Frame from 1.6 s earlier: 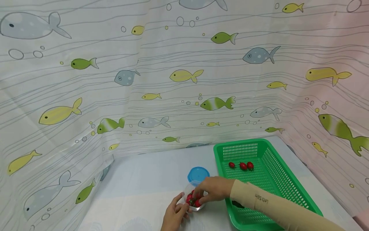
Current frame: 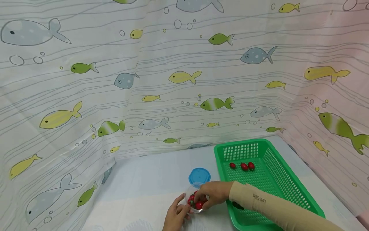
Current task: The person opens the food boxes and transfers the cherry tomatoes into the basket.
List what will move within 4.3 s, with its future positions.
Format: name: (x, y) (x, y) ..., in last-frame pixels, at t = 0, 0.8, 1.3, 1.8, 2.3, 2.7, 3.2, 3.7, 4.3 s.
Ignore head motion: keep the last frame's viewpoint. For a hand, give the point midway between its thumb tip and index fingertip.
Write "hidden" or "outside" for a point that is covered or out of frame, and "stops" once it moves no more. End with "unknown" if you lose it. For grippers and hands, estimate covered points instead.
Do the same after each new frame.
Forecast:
red cherry tomato: hidden hidden hidden (197, 200) (198, 187) (201, 174) (214, 155) (225, 152) (226, 163)
right hand: (196, 209) (196, 210) (195, 208) (193, 203) (193, 191) (196, 177) (210, 157) (221, 154) (221, 164)

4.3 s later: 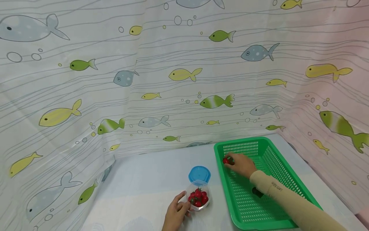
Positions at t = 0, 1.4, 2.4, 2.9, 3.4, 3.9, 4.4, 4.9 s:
right hand: (221, 163) (212, 157) (193, 176) (191, 189) (193, 197) (194, 198) (196, 200) (196, 201)

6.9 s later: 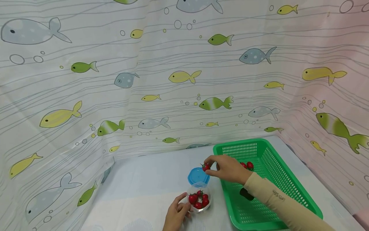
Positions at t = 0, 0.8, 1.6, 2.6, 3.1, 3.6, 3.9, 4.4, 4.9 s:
red cherry tomato: (206, 167) (226, 155) (235, 159) hidden hidden (237, 166) stops
right hand: (202, 170) (222, 156) (231, 161) (232, 163) (217, 160) (200, 176) (195, 188) (191, 195) (192, 200)

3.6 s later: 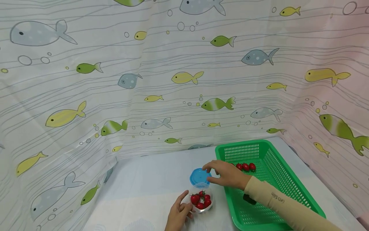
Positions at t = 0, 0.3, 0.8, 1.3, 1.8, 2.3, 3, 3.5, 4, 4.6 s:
red cherry tomato: hidden hidden hidden hidden hidden hidden hidden hidden (198, 201) (200, 185)
right hand: (202, 176) (197, 188) (193, 195) (193, 200) (193, 201) (195, 203) (195, 204) (195, 204) (194, 201) (197, 187)

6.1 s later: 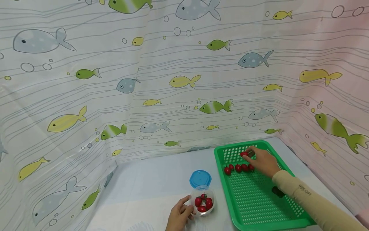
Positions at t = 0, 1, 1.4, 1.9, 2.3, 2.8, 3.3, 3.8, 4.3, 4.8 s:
red cherry tomato: (244, 155) (256, 162) (256, 165) hidden hidden hidden (257, 166) stops
right hand: (242, 156) (254, 163) (254, 166) (254, 162) (248, 160) (224, 161) (202, 181) (200, 201) (200, 208) (202, 210)

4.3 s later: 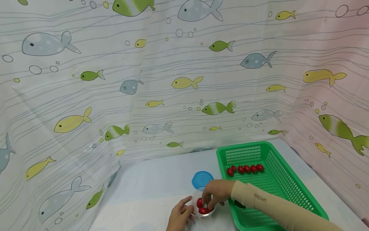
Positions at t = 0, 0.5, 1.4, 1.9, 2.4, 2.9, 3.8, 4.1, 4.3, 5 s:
red cherry tomato: hidden hidden (208, 208) (205, 192) (214, 169) (228, 162) (233, 173) (234, 180) stops
right hand: (203, 209) (205, 211) (203, 209) (201, 193) (213, 170) (226, 164) (231, 175) (232, 181) (233, 182) (223, 167)

